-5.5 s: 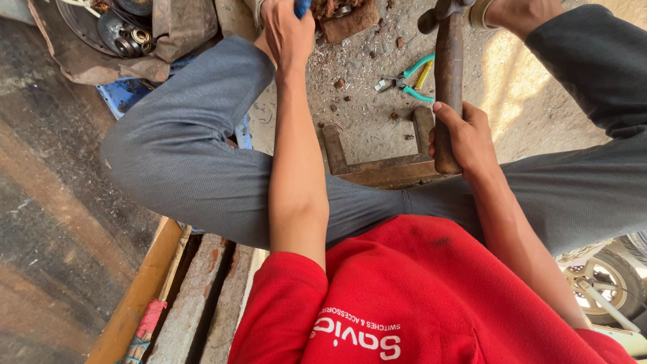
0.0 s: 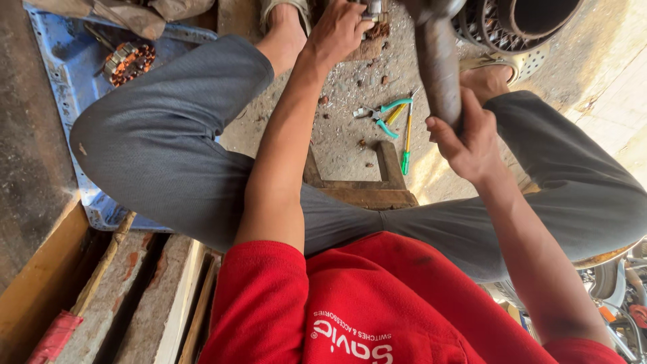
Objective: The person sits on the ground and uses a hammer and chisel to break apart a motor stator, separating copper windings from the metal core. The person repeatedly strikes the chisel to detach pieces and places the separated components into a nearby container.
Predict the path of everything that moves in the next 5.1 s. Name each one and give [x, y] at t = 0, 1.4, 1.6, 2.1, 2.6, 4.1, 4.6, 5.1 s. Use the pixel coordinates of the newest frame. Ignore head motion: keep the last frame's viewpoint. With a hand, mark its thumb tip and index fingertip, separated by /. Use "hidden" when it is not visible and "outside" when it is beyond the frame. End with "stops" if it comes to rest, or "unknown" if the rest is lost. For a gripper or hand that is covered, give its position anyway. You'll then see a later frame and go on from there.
ball-peen hammer with wooden handle: [439, 56] [470, 55] [421, 76] [473, 75] [411, 74] [442, 126] [431, 127] [424, 97]
chisel with blue grip: [372, 10] [374, 25] [370, 27] [369, 33] [363, 43] hidden hidden [368, 36]
left hand: [380, 12]/outside [376, 17]/[382, 1] [379, 32]/[380, 14] [360, 22]/[381, 11] [357, 23]/[377, 17] unknown
right hand: [427, 118]/[442, 102] [439, 130]/[457, 121] [434, 131]/[456, 123] [427, 136]/[450, 123] [424, 129]/[446, 118] [429, 173]/[433, 179] [422, 174]/[428, 174] [411, 147]/[433, 124]

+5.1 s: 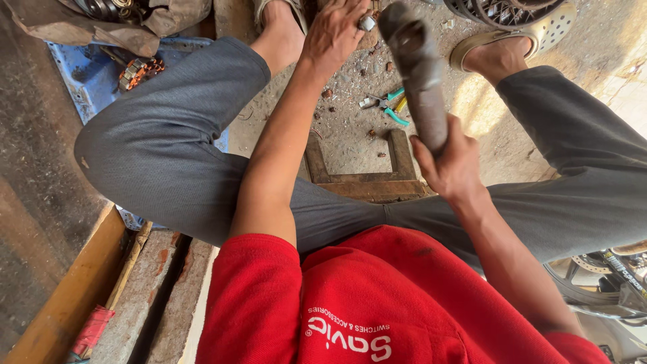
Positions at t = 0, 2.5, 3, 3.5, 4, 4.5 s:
ball-peen hammer with wooden handle: [423, 83] [435, 104] [427, 99] [382, 67] [390, 65] [399, 61]
right hand: [412, 136]/[434, 110] [425, 152]/[437, 154] [420, 152]/[434, 146] [402, 120]/[424, 105] [411, 122]/[434, 90] [423, 117]/[449, 98]

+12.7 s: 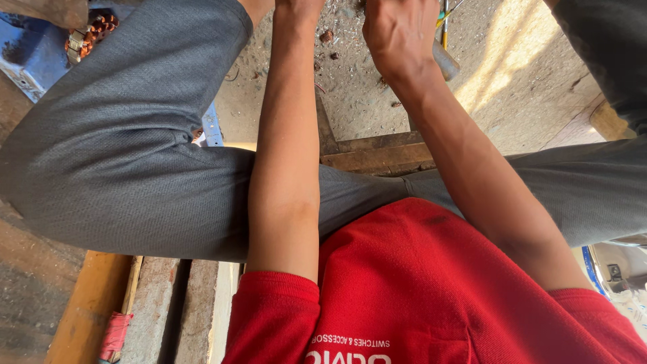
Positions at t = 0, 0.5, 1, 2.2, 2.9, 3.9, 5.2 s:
ball-peen hammer with wooden handle: [430, 49] [430, 49] hidden [408, 23] [384, 47] [439, 16] [406, 15]
chisel with blue grip: hidden hidden hidden [328, 16] outside outside outside

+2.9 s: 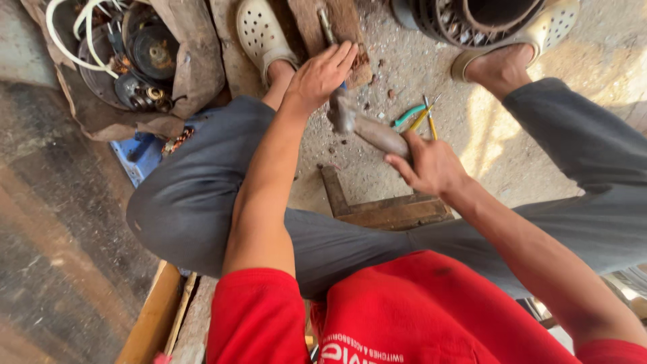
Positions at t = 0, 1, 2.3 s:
ball-peen hammer with wooden handle: [376, 134] [406, 111] [385, 113]
chisel with blue grip: [342, 87] [350, 77] [355, 73]
left hand: [349, 69]/[356, 42] [353, 61]/[367, 41] [361, 75]/[369, 52]
right hand: [392, 162]/[407, 144] [411, 149]/[423, 144] [397, 154]/[414, 150]

